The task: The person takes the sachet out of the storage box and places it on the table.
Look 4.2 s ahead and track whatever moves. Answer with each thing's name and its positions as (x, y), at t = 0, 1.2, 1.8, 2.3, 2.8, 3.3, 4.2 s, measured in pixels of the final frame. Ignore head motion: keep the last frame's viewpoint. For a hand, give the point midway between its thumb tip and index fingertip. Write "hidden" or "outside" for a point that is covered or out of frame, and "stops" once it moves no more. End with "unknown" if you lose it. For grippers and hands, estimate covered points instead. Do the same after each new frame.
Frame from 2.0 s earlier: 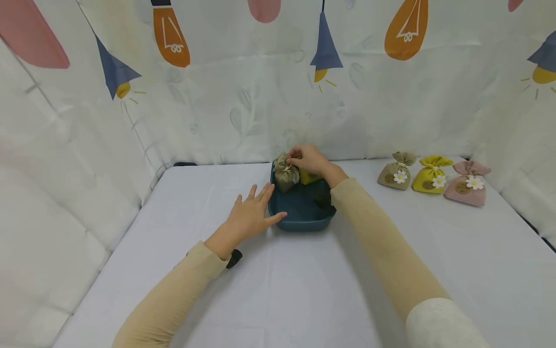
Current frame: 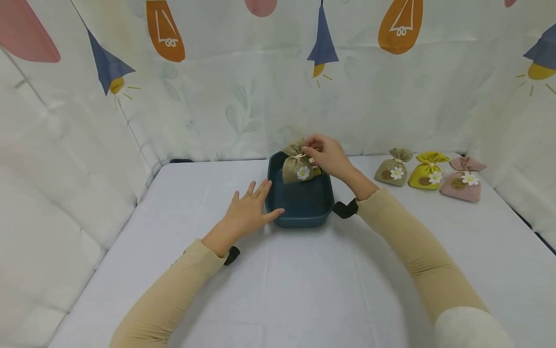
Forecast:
beige sachet with white flower: (297, 165) (325, 168) (344, 171) (360, 177) (376, 181) (384, 185) (403, 192)
right hand: (294, 148) (328, 150) (349, 155) (367, 161) (382, 164) (393, 170) (413, 176)

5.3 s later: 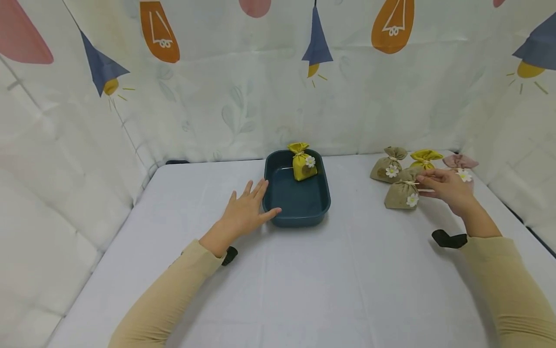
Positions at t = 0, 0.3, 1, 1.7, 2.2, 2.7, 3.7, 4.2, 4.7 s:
right hand: (412, 179) (412, 180) (424, 172) (402, 161) (381, 154) (352, 150) (315, 140) (306, 139) (303, 142)

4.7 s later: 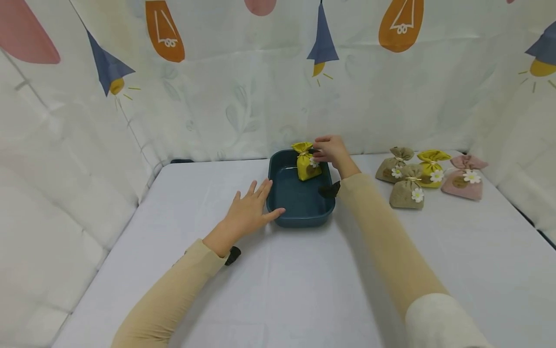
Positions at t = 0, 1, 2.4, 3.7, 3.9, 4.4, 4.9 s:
yellow sachet with white flower: (308, 164) (307, 166) (298, 163) (305, 161) (306, 161) (315, 164) (324, 168)
right hand: (307, 141) (302, 149) (293, 146) (302, 139) (305, 139) (314, 143) (324, 147)

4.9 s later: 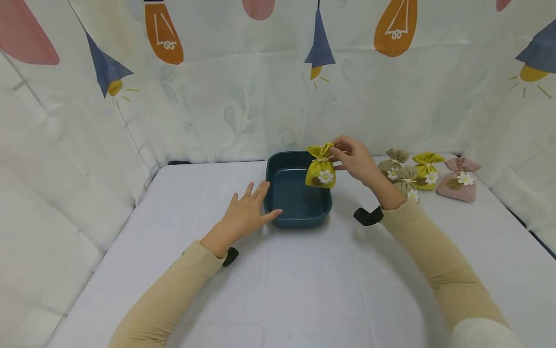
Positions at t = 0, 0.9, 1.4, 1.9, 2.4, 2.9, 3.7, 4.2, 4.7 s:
yellow sachet with white flower: (321, 169) (354, 174) (376, 177) (399, 178) (419, 182) (438, 185) (448, 198) stops
right hand: (321, 148) (359, 151) (383, 154) (410, 156) (431, 159) (452, 163) (458, 178) (456, 181) (453, 182)

